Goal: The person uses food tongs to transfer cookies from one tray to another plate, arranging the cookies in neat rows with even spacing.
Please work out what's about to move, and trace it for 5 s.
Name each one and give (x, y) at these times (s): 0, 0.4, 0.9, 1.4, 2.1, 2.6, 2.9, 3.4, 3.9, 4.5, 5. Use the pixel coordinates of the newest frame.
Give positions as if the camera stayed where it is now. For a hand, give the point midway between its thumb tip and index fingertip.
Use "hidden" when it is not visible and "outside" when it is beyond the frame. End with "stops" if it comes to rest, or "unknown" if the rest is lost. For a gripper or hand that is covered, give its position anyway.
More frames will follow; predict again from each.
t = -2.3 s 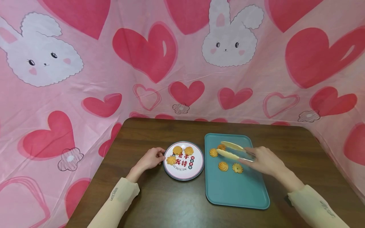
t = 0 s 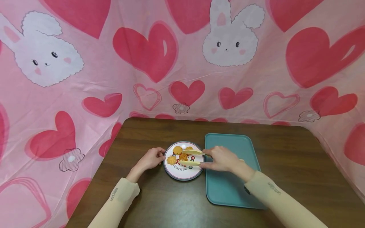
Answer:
yellow-tipped food tongs: (200, 159) (199, 160) (199, 160) (199, 160) (199, 160) (198, 159) (202, 155) (214, 152) (226, 152) (232, 155) (233, 156)
right hand: (201, 162) (200, 163) (200, 162) (200, 163) (200, 163) (200, 162) (203, 158) (215, 155) (227, 155) (234, 157) (234, 158)

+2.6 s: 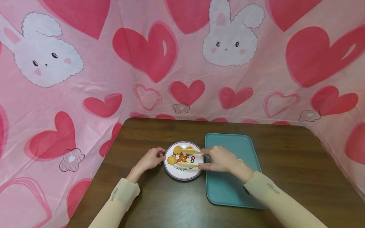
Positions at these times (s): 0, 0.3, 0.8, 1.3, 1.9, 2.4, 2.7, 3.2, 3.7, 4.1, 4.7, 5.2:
yellow-tipped food tongs: (198, 159) (202, 155) (214, 152) (226, 152) (232, 155) (233, 156) (233, 156) (233, 155) (233, 154) (231, 153) (222, 153) (216, 157)
round golden swirl cookie: (214, 152) (214, 152) (214, 152) (214, 152) (214, 152) (214, 152) (214, 151) (214, 151) (214, 150) (212, 149) (203, 150) (198, 155)
right hand: (200, 162) (204, 158) (215, 155) (227, 155) (234, 157) (234, 158) (234, 158) (234, 158) (235, 157) (232, 156) (223, 156) (217, 159)

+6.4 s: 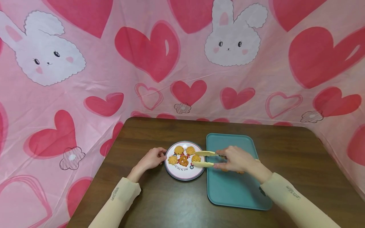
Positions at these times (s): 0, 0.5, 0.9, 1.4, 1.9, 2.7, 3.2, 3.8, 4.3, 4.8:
yellow-tipped food tongs: (214, 160) (215, 158) (219, 155) (228, 154) (239, 158) (258, 171) (259, 176) (259, 174) (259, 174) (257, 169)
pale ring-shaped cookie: (241, 172) (241, 172) (241, 172) (241, 172) (241, 172) (241, 172) (241, 172) (239, 167) (239, 167) (236, 163)
right hand: (215, 162) (216, 161) (220, 158) (230, 157) (241, 160) (260, 172) (261, 177) (261, 177) (261, 177) (258, 172)

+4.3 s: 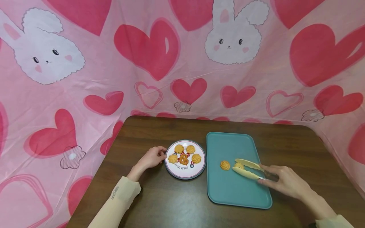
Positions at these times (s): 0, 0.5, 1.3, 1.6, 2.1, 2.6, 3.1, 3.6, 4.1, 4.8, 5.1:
yellow-tipped food tongs: (259, 173) (257, 168) (238, 159) (229, 158) (216, 158) (205, 161) (197, 165) (195, 166) (195, 166) (195, 165) (200, 162)
pale ring-shaped cookie: (239, 166) (236, 162) (219, 156) (210, 156) (198, 157) (186, 162) (179, 167) stops
right hand: (261, 176) (258, 171) (241, 162) (231, 160) (217, 161) (205, 164) (195, 167) (193, 168) (193, 168) (193, 167) (198, 164)

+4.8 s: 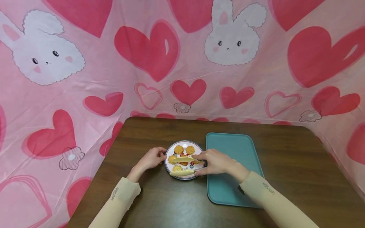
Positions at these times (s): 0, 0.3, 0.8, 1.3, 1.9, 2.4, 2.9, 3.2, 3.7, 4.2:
yellow-tipped food tongs: (194, 166) (199, 162) (215, 158) (231, 160) (243, 167) (245, 168) (245, 169) (245, 169) (244, 169) (237, 163)
round golden swirl cookie: (224, 167) (224, 167) (224, 167) (224, 167) (224, 167) (224, 167) (224, 165) (224, 165) (224, 164) (217, 160)
right hand: (193, 168) (198, 164) (215, 159) (231, 162) (243, 168) (246, 171) (246, 171) (246, 172) (245, 171) (238, 166)

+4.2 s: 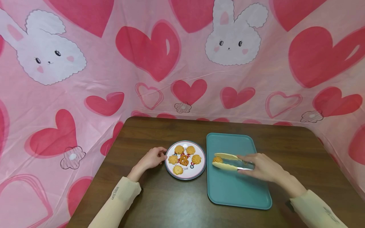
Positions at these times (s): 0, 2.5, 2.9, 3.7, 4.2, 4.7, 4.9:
yellow-tipped food tongs: (238, 163) (209, 167) (209, 167) (213, 159) (238, 145) (273, 139) (284, 143)
round golden swirl cookie: (218, 160) (191, 168) stops
right hand: (239, 166) (209, 170) (209, 170) (214, 161) (238, 148) (273, 145) (285, 148)

